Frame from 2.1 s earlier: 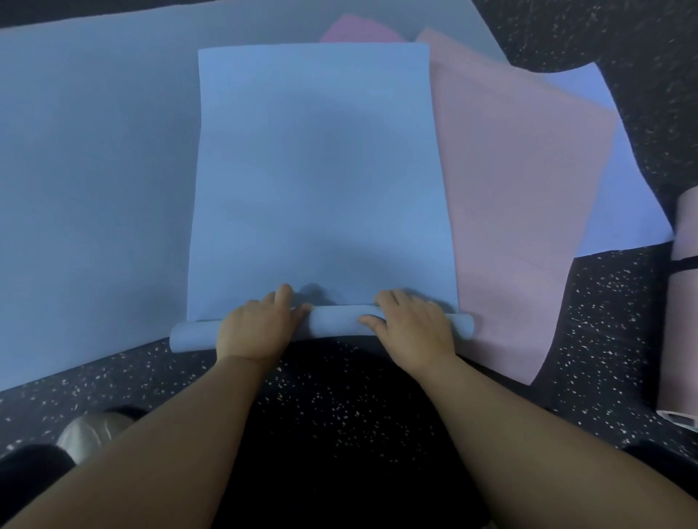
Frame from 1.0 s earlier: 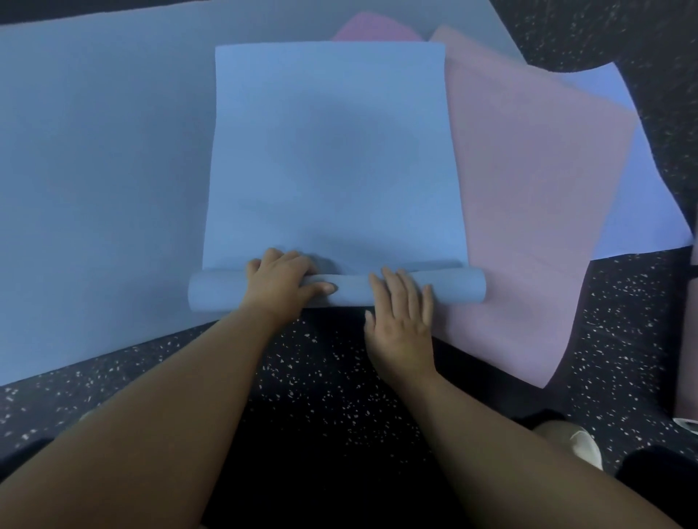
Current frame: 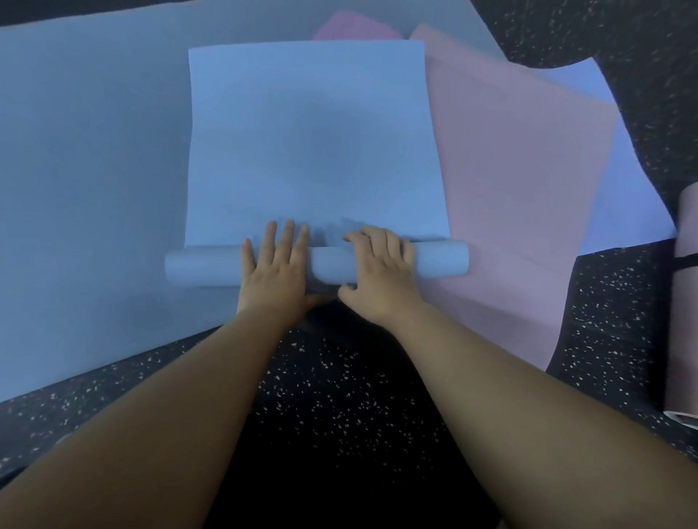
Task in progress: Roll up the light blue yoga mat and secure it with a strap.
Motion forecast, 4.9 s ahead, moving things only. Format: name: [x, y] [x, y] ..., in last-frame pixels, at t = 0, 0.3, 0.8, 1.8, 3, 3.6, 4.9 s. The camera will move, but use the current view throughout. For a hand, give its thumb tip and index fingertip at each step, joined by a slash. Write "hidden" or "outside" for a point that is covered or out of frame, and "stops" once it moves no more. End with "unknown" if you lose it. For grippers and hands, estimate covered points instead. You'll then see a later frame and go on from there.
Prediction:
light blue yoga mat: [315, 180] [315, 177] [314, 174] [317, 266] [317, 238] [317, 223] [321, 211]
left hand: [338, 286]/[300, 219] [336, 273]/[305, 209] [315, 275]/[304, 233] [319, 380]/[305, 343] [337, 305]/[322, 254] [334, 238]/[325, 199] [315, 249]/[327, 193]
right hand: [348, 280]/[348, 233] [351, 284]/[362, 243] [345, 256]/[354, 217] [347, 368]/[365, 343] [358, 288]/[366, 275] [344, 306]/[359, 236] [349, 255]/[354, 205]

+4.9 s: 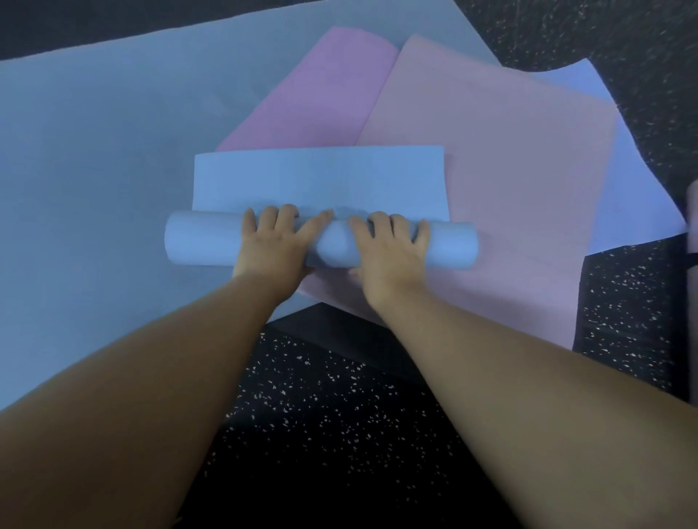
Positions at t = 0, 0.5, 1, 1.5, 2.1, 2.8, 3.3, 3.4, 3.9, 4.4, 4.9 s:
light blue yoga mat: [322, 221] [319, 311] [316, 347] [313, 318] [316, 300] [340, 303] [399, 319] [399, 317] [404, 301] [402, 309] [405, 317]
left hand: [318, 260]/[328, 203] [296, 373]/[323, 304] [324, 383]/[329, 317] [316, 366]/[311, 294] [301, 316]/[304, 242] [261, 347]/[296, 280] [326, 361]/[351, 291] [323, 354]/[347, 289] [274, 350]/[258, 274] [286, 476]/[284, 413] outside/[291, 467]
right hand: [352, 265]/[356, 214] [357, 372]/[366, 314] [352, 405]/[369, 343] [344, 354]/[343, 270] [340, 330]/[347, 268] [392, 337]/[370, 279] [388, 342]/[382, 296] [381, 340]/[379, 291] [361, 329]/[367, 262] [364, 348]/[367, 270] [364, 370]/[369, 276]

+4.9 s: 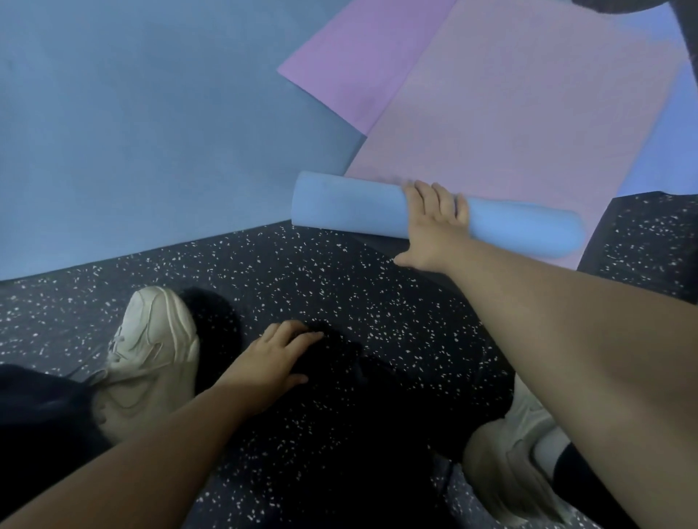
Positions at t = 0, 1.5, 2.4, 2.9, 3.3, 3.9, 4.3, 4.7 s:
light blue yoga mat: [436, 216] [442, 199] [326, 332] [415, 330] [445, 335] [441, 364] [483, 414] [552, 385]
black elastic strap: hidden [314, 234] outside hidden hidden hidden hidden hidden
left hand: [308, 372]/[322, 326] [325, 197]/[327, 176] [264, 293]/[289, 213] [418, 252]/[434, 157] [231, 77]/outside [398, 190]/[435, 143] unknown
right hand: [393, 258]/[410, 177] [406, 221]/[430, 155] [244, 313]/outside [383, 312]/[582, 93] [465, 234]/outside [451, 332]/[650, 127] [467, 361]/outside [610, 335]/[651, 149]

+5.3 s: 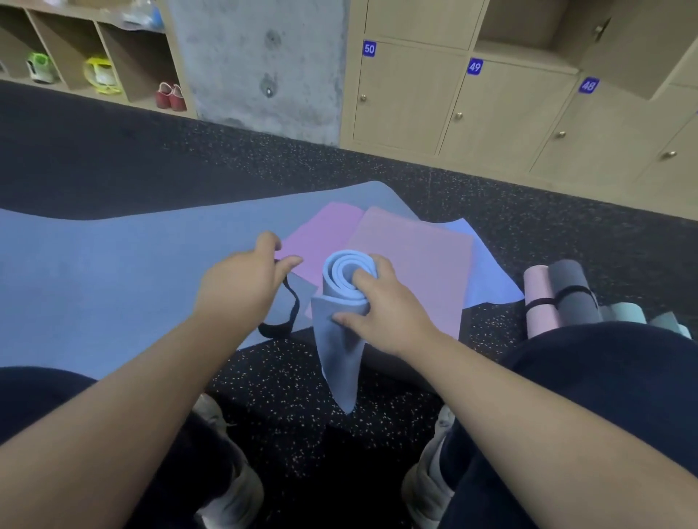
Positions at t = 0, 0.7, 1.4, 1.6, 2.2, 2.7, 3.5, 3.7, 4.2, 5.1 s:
light blue yoga mat: [342, 325] [340, 324] [343, 326] [343, 328] [339, 333] [339, 334] [340, 337] [332, 336] [327, 348] [329, 314]
black elastic strap: [285, 311] [317, 293] [331, 296] [336, 293] [341, 303] [334, 307] [363, 301] [357, 310] [339, 327] [337, 308]
left hand: [294, 249]/[270, 240] [307, 295]/[327, 253] [319, 302]/[326, 274] [318, 300]/[322, 272] [338, 299]/[325, 278] [337, 312]/[340, 307] [334, 314]/[347, 297] [326, 307]/[338, 291] [321, 296]/[330, 268] [335, 306]/[334, 303]
right hand: [333, 315]/[348, 284] [331, 318]/[340, 289] [333, 322]/[345, 261] [343, 318]/[333, 255] [358, 299]/[344, 274] [353, 294]/[359, 305] [395, 281]/[395, 283] [390, 308]/[371, 293] [350, 345]/[356, 331] [347, 309]/[344, 307]

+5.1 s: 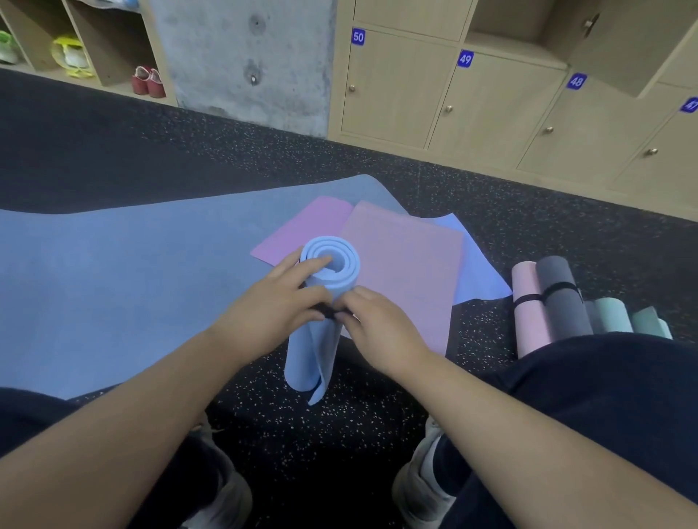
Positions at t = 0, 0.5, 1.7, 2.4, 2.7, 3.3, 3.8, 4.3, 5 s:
light blue yoga mat: [320, 319] [321, 314] [325, 308] [322, 303] [321, 301] [315, 301] [310, 304] [307, 303] [311, 313]
black elastic strap: [328, 312] [327, 309] [322, 325] [319, 322] [314, 321] [322, 324] [310, 325] [307, 323] [318, 333]
left hand: [326, 310]/[324, 307] [311, 304]/[308, 304] [304, 318]/[295, 322] [306, 312]/[295, 313] [306, 308]/[289, 310] [312, 321]/[314, 324] [286, 312]/[278, 310] [289, 318]/[285, 318] [323, 314]/[301, 307]
right hand: [338, 313]/[335, 310] [340, 303]/[336, 305] [336, 321]/[353, 328] [327, 312]/[334, 314] [320, 326]/[320, 323] [332, 306]/[332, 311] [328, 314]/[346, 310] [325, 314]/[339, 311] [329, 328]/[336, 319]

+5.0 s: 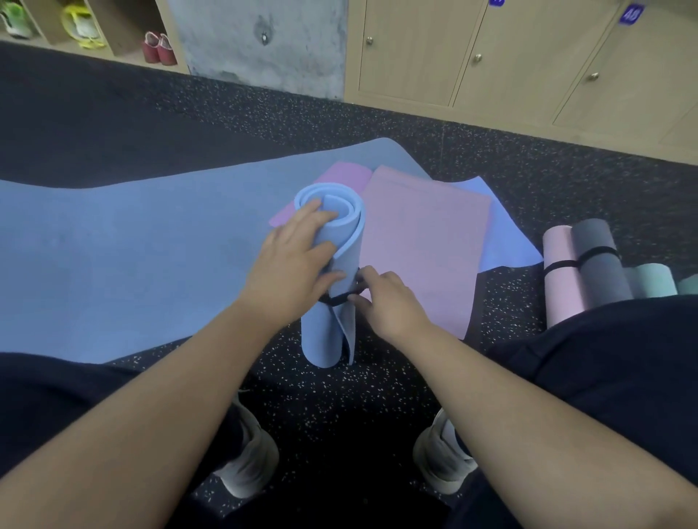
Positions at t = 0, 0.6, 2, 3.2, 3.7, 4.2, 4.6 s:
light blue yoga mat: [329, 278] [335, 287] outside outside outside outside outside
black elastic strap: [337, 299] [335, 300] outside outside outside outside outside
left hand: [341, 278]/[318, 271] [331, 250]/[338, 207] outside outside outside [692, 408]/outside [674, 404]/outside
right hand: [348, 294]/[355, 285] [352, 296]/[366, 245] outside outside outside outside outside

